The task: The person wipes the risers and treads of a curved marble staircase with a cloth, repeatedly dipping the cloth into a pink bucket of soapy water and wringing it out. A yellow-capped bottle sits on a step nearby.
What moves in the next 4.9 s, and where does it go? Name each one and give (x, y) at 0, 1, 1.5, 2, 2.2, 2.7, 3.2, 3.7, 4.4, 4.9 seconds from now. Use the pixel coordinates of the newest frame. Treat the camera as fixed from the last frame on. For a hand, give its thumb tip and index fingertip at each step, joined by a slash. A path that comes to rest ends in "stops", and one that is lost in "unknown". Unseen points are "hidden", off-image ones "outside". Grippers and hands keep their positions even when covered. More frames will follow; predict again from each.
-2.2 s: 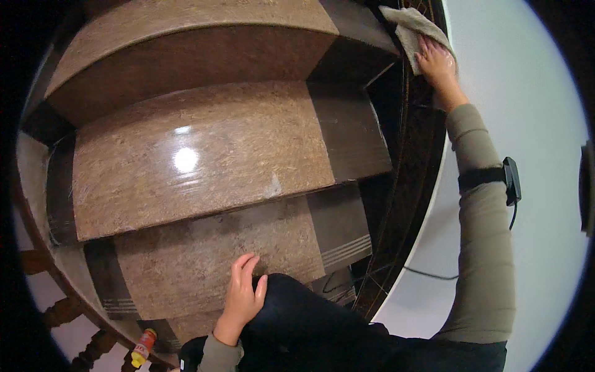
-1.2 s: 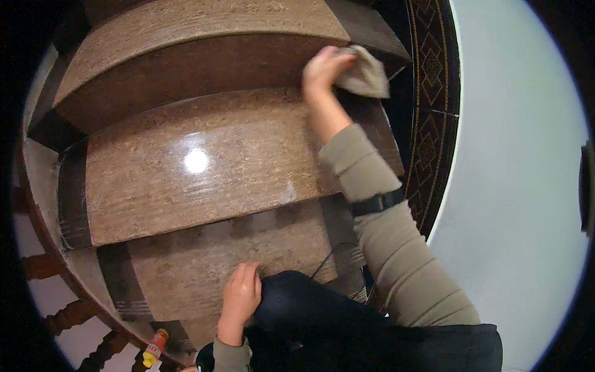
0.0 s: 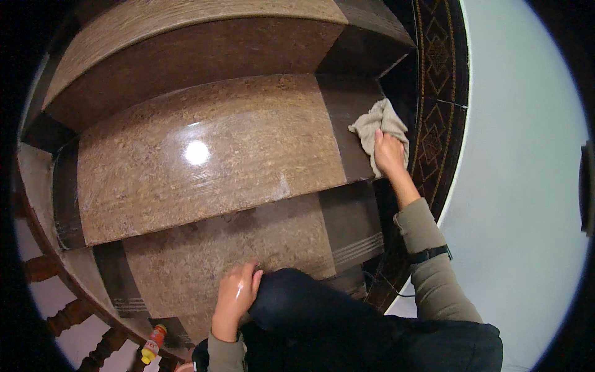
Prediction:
beige cleaning cloth: (379, 126) (361, 90) (380, 130) (214, 157) (322, 138) (399, 94) (399, 111) (397, 141) (304, 180) (366, 147)
left hand: (259, 273)/(254, 264) (260, 271)/(257, 265) (252, 271)/(247, 269) (261, 264)/(258, 261) (251, 265)/(248, 263) (257, 267)/(252, 262) (248, 265)/(242, 264) (246, 263)/(238, 261) (254, 262)/(247, 259) (251, 263)/(244, 258)
right hand: (377, 130)/(382, 135) (356, 85)/(367, 90) (377, 137)/(388, 141) (232, 211)/(215, 186) (339, 163)/(331, 147) (415, 103)/(416, 97) (413, 123)/(416, 117) (410, 150)/(408, 138) (341, 185)/(335, 167) (362, 178)/(367, 163)

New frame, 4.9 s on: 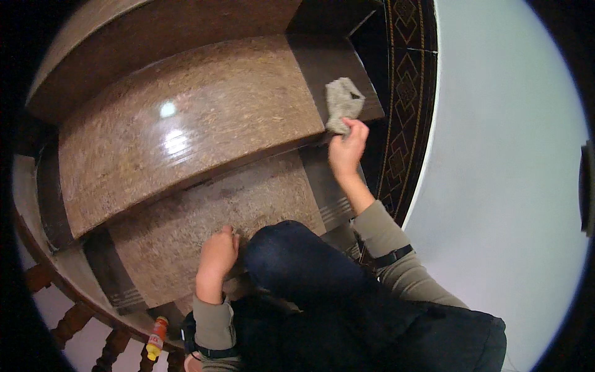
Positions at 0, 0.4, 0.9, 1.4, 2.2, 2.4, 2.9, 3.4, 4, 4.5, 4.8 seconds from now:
beige cleaning cloth: (343, 104) (344, 112) (354, 109) (280, 134) (379, 71) (370, 93) (369, 99) (370, 98) (370, 98) (364, 55) (362, 74)
left hand: (236, 237)/(229, 233) (232, 241)/(225, 233) (234, 242)/(225, 233) (237, 240)/(229, 232) (229, 240)/(219, 236) (229, 239)/(218, 235) (231, 239)/(219, 231) (231, 240)/(219, 235) (231, 240)/(218, 235) (231, 243)/(219, 235) (224, 246)/(212, 241)
right hand: (342, 136)/(345, 120) (360, 132)/(355, 119) (369, 128)/(365, 116) (296, 139)/(296, 128) (391, 65)/(389, 56) (378, 98)/(379, 96) (383, 82)/(387, 56) (383, 81)/(387, 56) (376, 85)/(385, 66) (380, 57)/(382, 53) (373, 80)/(377, 71)

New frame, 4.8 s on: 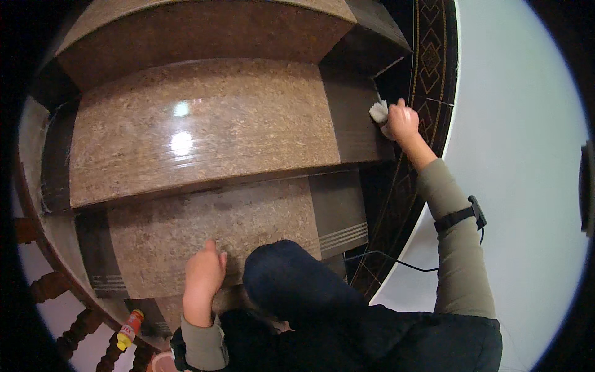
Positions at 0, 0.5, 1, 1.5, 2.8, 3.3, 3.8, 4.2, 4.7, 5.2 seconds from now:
beige cleaning cloth: (380, 115) (371, 91) (371, 90) (370, 86) (371, 85) (369, 86) (370, 87) (371, 88) (378, 108) (371, 103)
left hand: (223, 256)/(211, 248) (225, 258)/(214, 251) (221, 260)/(208, 250) (220, 265)/(205, 253) (218, 269)/(202, 255) (217, 270)/(201, 255) (217, 269)/(201, 255) (222, 266)/(205, 248) (222, 267)/(204, 249) (223, 263)/(210, 245)
right hand: (390, 122)/(394, 114) (378, 99)/(381, 96) (374, 107)/(381, 101) (371, 98)/(380, 92) (374, 97)/(381, 92) (371, 101)/(377, 98) (375, 103)/(378, 98) (377, 104)/(382, 98) (385, 126)/(387, 120) (369, 112)/(377, 96)

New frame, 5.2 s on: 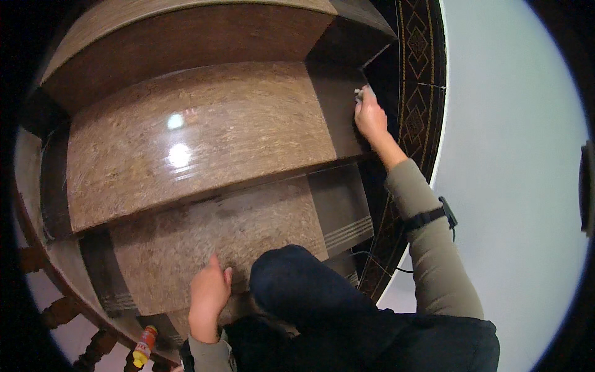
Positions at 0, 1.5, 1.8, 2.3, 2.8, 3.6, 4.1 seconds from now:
beige cleaning cloth: (361, 94) (375, 90) (376, 90) (376, 90) (376, 90) (372, 95) (126, 191)
left hand: (228, 271)/(213, 255) (230, 275)/(214, 260) (230, 275)/(214, 259) (230, 275)/(214, 260) (229, 275)/(212, 261) (232, 273)/(219, 265) (240, 272)/(227, 267)
right hand: (360, 103)/(366, 86) (366, 93)/(377, 74) (367, 92)/(378, 75) (366, 91)/(378, 74) (364, 94)/(371, 83) (377, 114)/(372, 101) (167, 196)/(149, 190)

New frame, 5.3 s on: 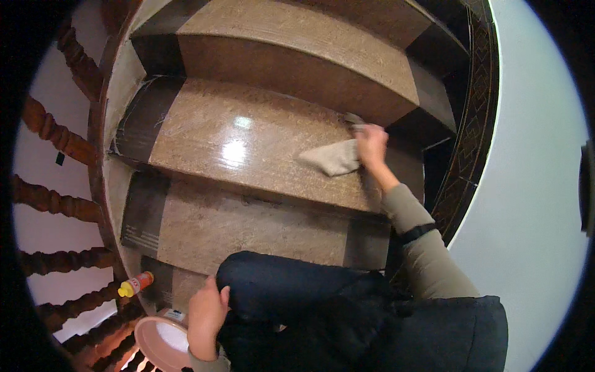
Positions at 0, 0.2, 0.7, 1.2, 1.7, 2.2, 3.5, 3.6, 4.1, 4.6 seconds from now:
beige cleaning cloth: (337, 154) (420, 139) (311, 98) (364, 87) (370, 143) (162, 138) (227, 102) (261, 109) (209, 96) (164, 87)
left hand: (227, 289)/(212, 280) (232, 301)/(217, 292) (227, 303)/(215, 296) (231, 302)/(219, 293) (229, 312)/(218, 305) (215, 297)/(208, 293) (214, 301)/(206, 298) (217, 302)/(208, 298) (213, 313)/(202, 307) (211, 328)/(196, 321)
right hand: (362, 132)/(365, 128) (438, 133)/(439, 135) (293, 90)/(293, 83) (397, 78)/(393, 71) (354, 162)/(366, 147) (181, 176)/(162, 159) (215, 101)/(219, 83) (246, 108)/(257, 86) (191, 95)/(199, 76) (145, 91)/(149, 73)

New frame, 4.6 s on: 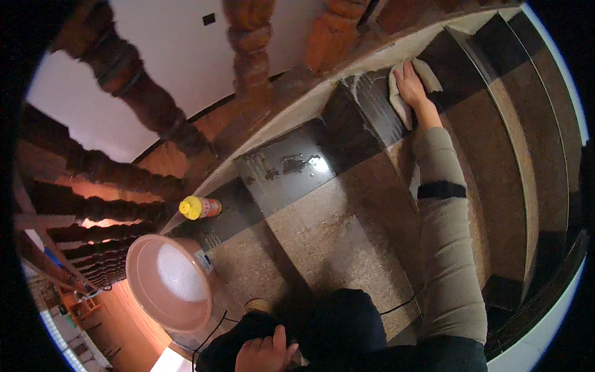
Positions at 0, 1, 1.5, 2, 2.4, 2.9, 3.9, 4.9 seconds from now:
beige cleaning cloth: (409, 86) (407, 124) (369, 97) (443, 138) (405, 78) (360, 94) (450, 243) (341, 121)
left hand: (297, 344)/(281, 326) (310, 337)/(299, 321) (315, 337)/(303, 321) (315, 343)/(305, 327) (314, 349)/(303, 333) (331, 342)/(321, 328) (324, 340)/(315, 326) (328, 326)/(319, 313)
right hand: (394, 69)/(406, 59) (417, 129)/(427, 118) (363, 105)/(366, 91) (442, 145)/(444, 131) (394, 81)/(396, 69) (356, 110)/(349, 103) (447, 260)/(457, 241) (358, 110)/(350, 100)

